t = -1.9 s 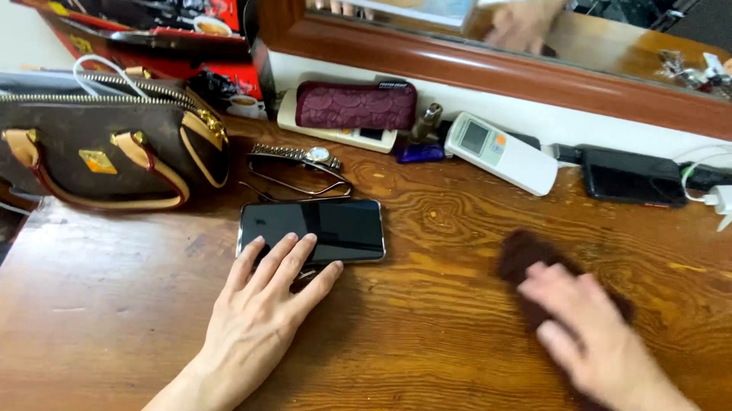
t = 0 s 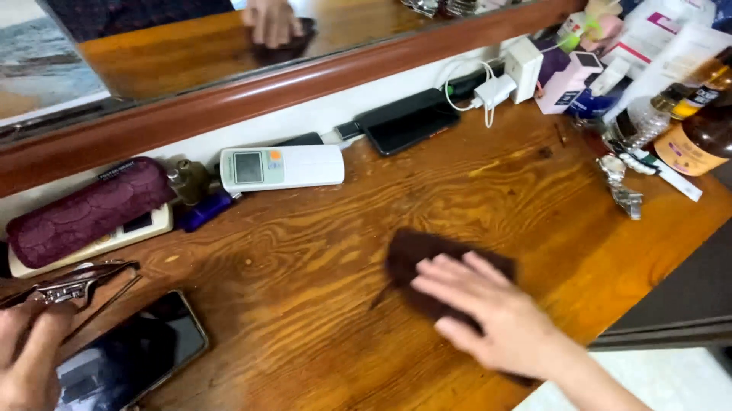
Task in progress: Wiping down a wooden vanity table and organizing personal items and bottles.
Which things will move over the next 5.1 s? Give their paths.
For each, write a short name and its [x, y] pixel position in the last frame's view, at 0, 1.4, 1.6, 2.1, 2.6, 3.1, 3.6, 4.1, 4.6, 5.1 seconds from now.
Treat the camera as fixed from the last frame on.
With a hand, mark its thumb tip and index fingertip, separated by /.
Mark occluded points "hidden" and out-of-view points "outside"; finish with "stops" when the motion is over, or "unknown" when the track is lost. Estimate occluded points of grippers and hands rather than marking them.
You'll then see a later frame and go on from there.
dark brown cloth: [446, 280] [440, 294] [449, 262] [202, 335] [115, 339] outside stops
black smartphone in clear case: [128, 356] [128, 356] [128, 356] [100, 373] outside outside outside outside outside outside
metal-framed sunglasses: [74, 291] [532, 162] [509, 176] stops
metal wristwatch with white dial: [63, 285] [63, 285] [63, 285] [63, 285] [63, 285] [41, 299] [28, 313] [74, 296] [123, 259] [129, 251]
purple quilted pouch: [89, 213] [89, 213] [89, 213] [89, 213] [89, 213] [89, 213] [89, 213] [89, 213] [89, 213] [59, 215]
left hand: [56, 344]/[67, 313] [518, 197]/[520, 186] [350, 241]/[347, 203] outside/[53, 331] outside outside outside outside outside outside
right hand: [437, 325]/[417, 281] [439, 304]/[424, 288] [456, 290]/[439, 257] [259, 334]/[218, 288] [230, 330]/[183, 289] [42, 309]/[16, 280] [63, 316]/[16, 304] [118, 285]/[57, 285] [165, 265]/[119, 257] [54, 251]/outside

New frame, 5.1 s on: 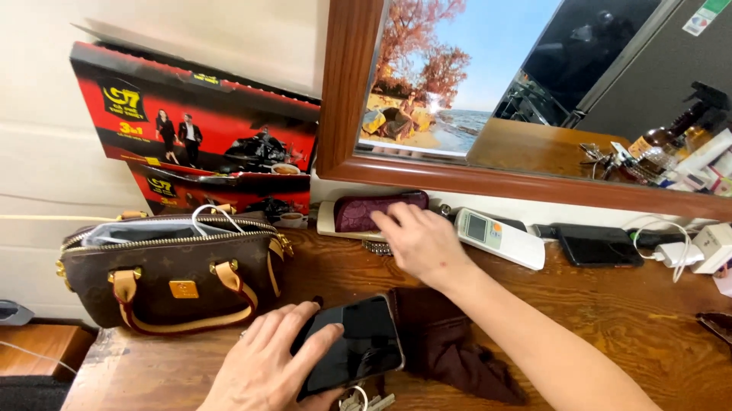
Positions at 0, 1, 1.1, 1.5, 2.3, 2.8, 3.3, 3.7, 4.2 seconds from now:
dark brown cloth: [448, 345] [410, 287] [368, 283] [438, 321] [539, 373] [611, 327] outside outside hidden
black smartphone in clear case: [343, 346] [333, 315] [335, 318] [349, 326] [394, 282] stops
bunch of keys: [364, 401] [364, 401] [364, 401] [364, 401] [364, 401] [359, 395] [511, 374] [578, 346] [559, 354]
left hand: [338, 388]/[333, 323] [332, 364]/[309, 295] [335, 367]/[313, 298] [349, 372]/[340, 301] [400, 312]/[411, 258] outside/[356, 395] [488, 391]/[506, 370] [558, 360]/[562, 346] [403, 303]/[409, 240]
right hand: [392, 235]/[377, 215] [385, 330]/[362, 285] [361, 325]/[337, 279] [411, 360]/[395, 306] outside/[516, 360] [573, 333]/[580, 304] outside outside unknown

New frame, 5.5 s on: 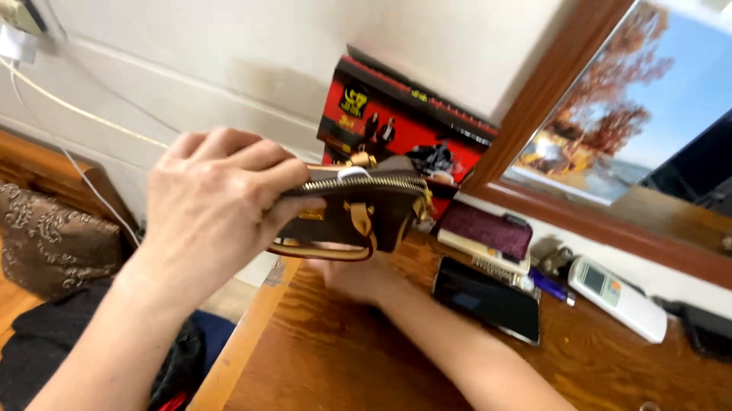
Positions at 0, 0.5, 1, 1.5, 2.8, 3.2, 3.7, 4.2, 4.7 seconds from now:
brown handbag with tan handles: [337, 211] [409, 214] [425, 246] [381, 254] [329, 229] [329, 229] hidden hidden hidden
left hand: [313, 201]/[302, 170] [335, 211]/[320, 181] [344, 242]/[330, 211] [364, 241]/[351, 217] [405, 268]/[427, 229] [381, 298]/[407, 285] unknown
right hand: [307, 272]/[300, 246] [373, 278]/[366, 259] outside [358, 304]/[350, 283] outside outside outside outside outside

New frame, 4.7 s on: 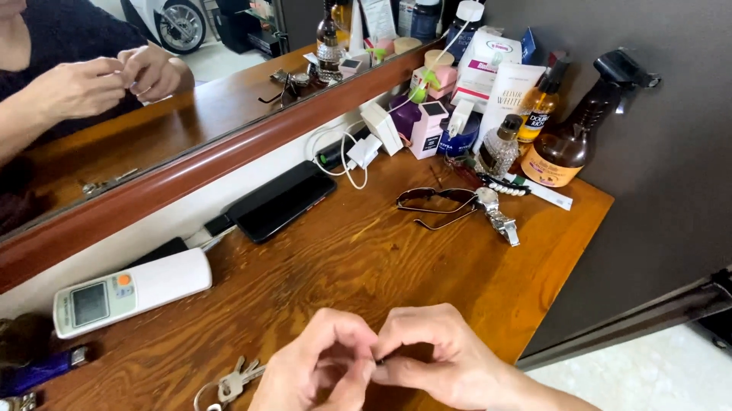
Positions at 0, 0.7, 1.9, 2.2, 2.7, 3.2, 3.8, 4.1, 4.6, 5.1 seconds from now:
small dark round clip: [377, 362] hidden [337, 265] [331, 266] [333, 267] [443, 155] [440, 162] hidden hidden hidden
white power adapter with charger and cable: [376, 134] [376, 134] [376, 134] [376, 134] [376, 134] [376, 134] [376, 134] [376, 134] [376, 134] [362, 124]
left hand: [361, 358]/[363, 331] [339, 305]/[350, 298] [333, 279]/[329, 276] [328, 271]/[318, 252] [330, 268]/[325, 253] [348, 305]/[344, 289] [334, 301]/[334, 282] [335, 303]/[335, 281] [336, 309]/[335, 286] [335, 308]/[333, 288]
right hand: [380, 372]/[381, 363] [430, 199]/[427, 194] [352, 260]/[351, 255] [342, 263]/[330, 252] [344, 269]/[345, 255] [450, 151]/[445, 151] [446, 162]/[442, 158] [439, 162]/[437, 162] [414, 98]/[419, 83] [359, 125]/[373, 110]

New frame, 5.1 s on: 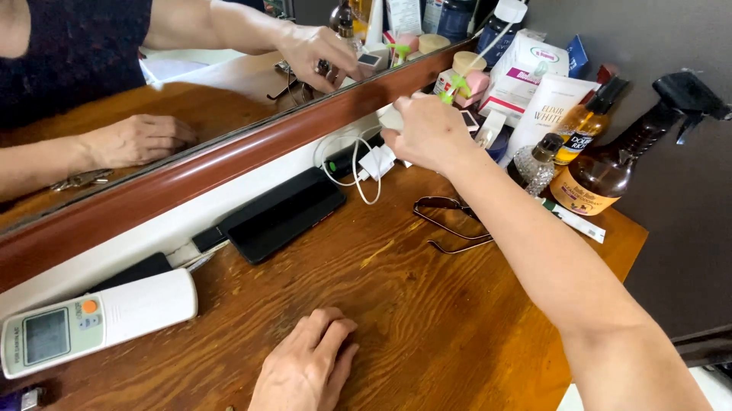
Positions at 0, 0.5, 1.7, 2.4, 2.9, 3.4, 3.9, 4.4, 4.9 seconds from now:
left hand: [351, 351]/[350, 327] [351, 350]/[349, 328] [349, 350]/[348, 328] [351, 355]/[349, 334] [352, 355]/[349, 334] [352, 355]/[350, 332] [328, 369]/[342, 345] outside outside
right hand: [386, 134]/[403, 117] [387, 104]/[393, 85] [396, 134]/[389, 122] [408, 173]/[407, 167] [402, 177]/[400, 175] [408, 173]/[407, 173] [398, 175]/[401, 165] [275, 403]/[271, 370] outside

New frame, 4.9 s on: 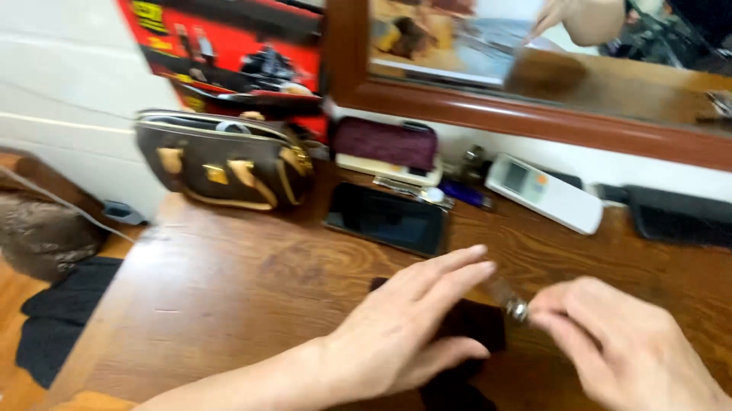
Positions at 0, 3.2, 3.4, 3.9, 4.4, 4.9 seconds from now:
dark brown cloth: [457, 337] outside outside outside [618, 354] [547, 349]
bunch of keys: [514, 305] hidden hidden [226, 238] stops
right hand: [540, 319]/[538, 306] outside outside outside [558, 300]/[570, 262] [509, 322]/[499, 278]

